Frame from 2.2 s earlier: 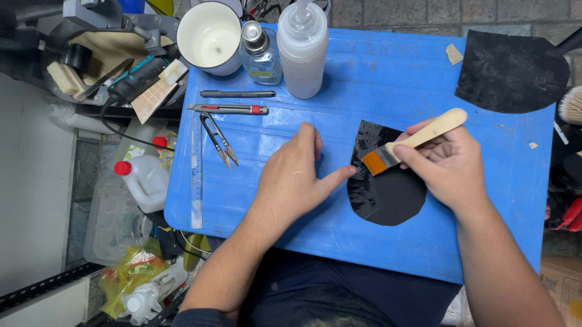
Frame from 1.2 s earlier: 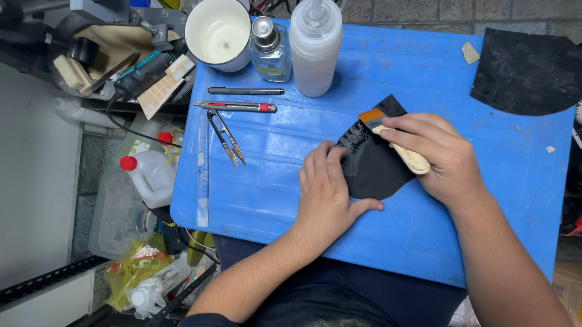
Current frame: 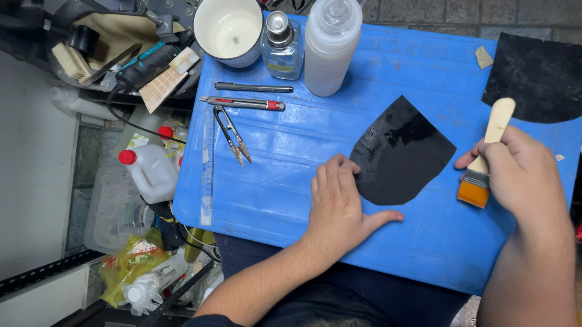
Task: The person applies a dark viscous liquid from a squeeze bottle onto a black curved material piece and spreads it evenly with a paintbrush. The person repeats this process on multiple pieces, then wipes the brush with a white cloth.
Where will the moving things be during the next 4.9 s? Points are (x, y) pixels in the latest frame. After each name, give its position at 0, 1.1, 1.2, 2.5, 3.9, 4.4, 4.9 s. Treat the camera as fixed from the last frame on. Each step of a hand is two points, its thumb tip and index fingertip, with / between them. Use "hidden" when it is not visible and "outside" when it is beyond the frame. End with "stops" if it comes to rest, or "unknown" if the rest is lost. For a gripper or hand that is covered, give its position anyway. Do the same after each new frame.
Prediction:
wooden paintbrush with orange bristles: (486, 153) (459, 169) (478, 161) (526, 144) (516, 160) (497, 158) (507, 152)
white squeeze bottle: (330, 48) (472, 103) (491, 113) (517, 98) (482, 132) (466, 128) (493, 112)
left hand: (399, 219)/(356, 166) (475, 141)/(424, 72) (479, 159)/(442, 90) (381, 122)/(386, 112) (364, 192)/(361, 184) (358, 189)/(356, 180) (383, 163)/(377, 155)
right hand: (485, 144)/(472, 149) (489, 154)/(438, 147) (516, 151)/(458, 141) (475, 119)/(495, 114) (453, 158)/(468, 141) (443, 152)/(455, 134) (480, 131)/(473, 123)

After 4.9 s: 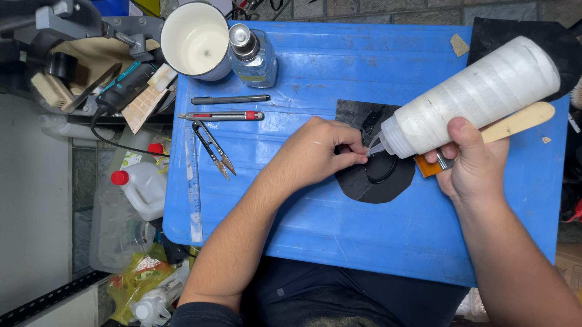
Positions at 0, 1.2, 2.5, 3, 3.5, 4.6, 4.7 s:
wooden paintbrush with orange bristles: (486, 136) (474, 123) (432, 117) (441, 120) (464, 106) (451, 109) (442, 116)
black curved material piece: (375, 156) (375, 156) (373, 170) (368, 173) (367, 175) (376, 175) (376, 175)
white squeeze bottle: (471, 96) (315, 42) (308, 44) stops
left hand: (366, 160)/(358, 152) (336, 37)/outside (359, 188)/(362, 179) (366, 180)/(352, 153) (364, 179)/(353, 130) (371, 178)/(332, 139) (371, 177)/(333, 140)
right hand: (457, 118)/(451, 110) (444, 110)/(427, 101) (416, 126)/(428, 111) (420, 126)/(432, 114) (428, 115)/(444, 108) (420, 115)/(430, 109) (414, 123)/(424, 113)

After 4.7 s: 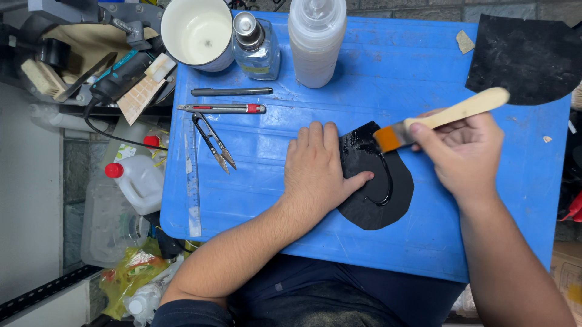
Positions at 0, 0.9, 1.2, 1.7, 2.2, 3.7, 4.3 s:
wooden paintbrush with orange bristles: (441, 119) (423, 123) (433, 117) (417, 124) (425, 124) (438, 115) (463, 106)
left hand: (368, 178)/(331, 139) (370, 179)/(329, 129) (372, 177)/(326, 124) (365, 178)/(346, 114) (365, 180)/(338, 126) (371, 184)/(333, 142) (377, 183)/(329, 140)
right hand: (413, 124)/(422, 115) (413, 126)/(421, 115) (415, 121)/(425, 114) (407, 127)/(418, 116) (409, 129)/(418, 120) (419, 118)/(431, 111) (433, 110)/(446, 109)

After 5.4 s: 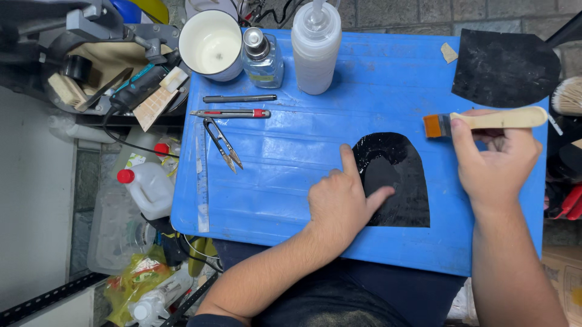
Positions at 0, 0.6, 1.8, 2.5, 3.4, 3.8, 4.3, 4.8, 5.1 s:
wooden paintbrush with orange bristles: (482, 121) (435, 179) (500, 134) (435, 158) (409, 155) (421, 155) (400, 144) (440, 143) (452, 141)
black curved material piece: (391, 182) (393, 182) (425, 173) (392, 158) (390, 159) (390, 158) (388, 162) (393, 158) (393, 161)
left hand: (394, 193)/(340, 146) (383, 230)/(352, 189) (457, 230)/(432, 174) (388, 208)/(353, 163) (387, 208)/(355, 167) stops
right hand: (452, 121)/(462, 115) (418, 180)/(412, 168) (477, 133)/(481, 125) (420, 160)/(417, 148) (404, 159)/(393, 151) (407, 159)/(399, 150) (400, 151)/(391, 141) (425, 149)/(420, 136) (434, 150)/(431, 138)

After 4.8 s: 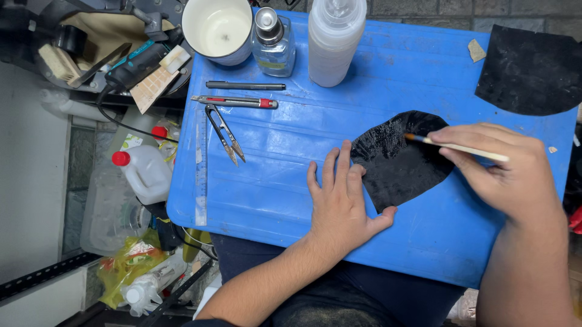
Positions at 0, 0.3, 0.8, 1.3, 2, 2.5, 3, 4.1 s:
wooden paintbrush with orange bristles: (455, 147) (468, 146) (446, 159) (491, 143) (436, 164) (485, 147) (498, 135) (557, 146)
black curved material piece: (400, 159) (400, 161) (399, 160) (400, 158) (395, 162) (410, 173) stops
white squeeze bottle: (335, 40) (335, 40) (335, 40) (335, 40) (335, 40) (335, 40) (347, 30) (520, 120)
left hand: (389, 209)/(360, 168) (390, 211)/(359, 170) (389, 210)/(359, 170) (378, 209)/(351, 162) (356, 206)/(349, 149) (356, 206)/(348, 145) (371, 52)/outside (384, 161)/(389, 149)
right hand: (438, 152)/(434, 139) (447, 154)/(445, 141) (433, 165)/(437, 158) (477, 152)/(478, 139) (429, 169)/(417, 162) (470, 150)/(467, 141) (495, 141)/(490, 148) (505, 128)/(518, 111)

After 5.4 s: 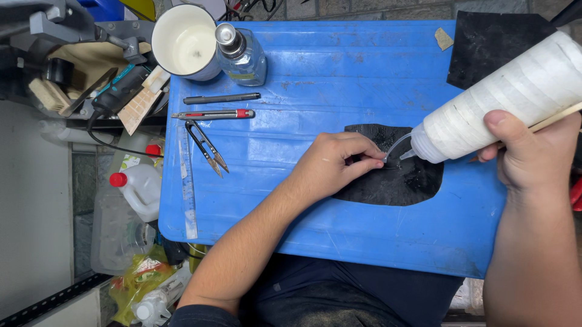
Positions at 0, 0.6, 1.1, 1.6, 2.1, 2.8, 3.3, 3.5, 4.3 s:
wooden paintbrush with orange bristles: (541, 124) (500, 135) (461, 140) (491, 101) (439, 167) (475, 139) (400, 155) (393, 172) (390, 153)
black curved material piece: (391, 169) (391, 169) (391, 169) (391, 169) (391, 169) (393, 166) (389, 137) (392, 143) (385, 133)
white squeeze bottle: (500, 100) (491, 94) (440, 99) (285, 77) (293, 69) stops
left hand: (380, 165)/(381, 158) (388, 159)/(386, 154) (411, 145)/(384, 90) (305, 90)/(267, 50) (340, 183)/(337, 168) (353, 199)/(354, 166) (374, 181)/(357, 146) (372, 186)/(358, 148) (376, 178)/(358, 144)
right hand: (492, 110)/(504, 92) (503, 104)/(485, 101) (481, 110)/(441, 106) (479, 107)/(471, 98) (426, 175)/(422, 155) (450, 136)/(459, 128) (397, 159)/(392, 142) (393, 178)/(386, 161) (381, 149)/(385, 138)

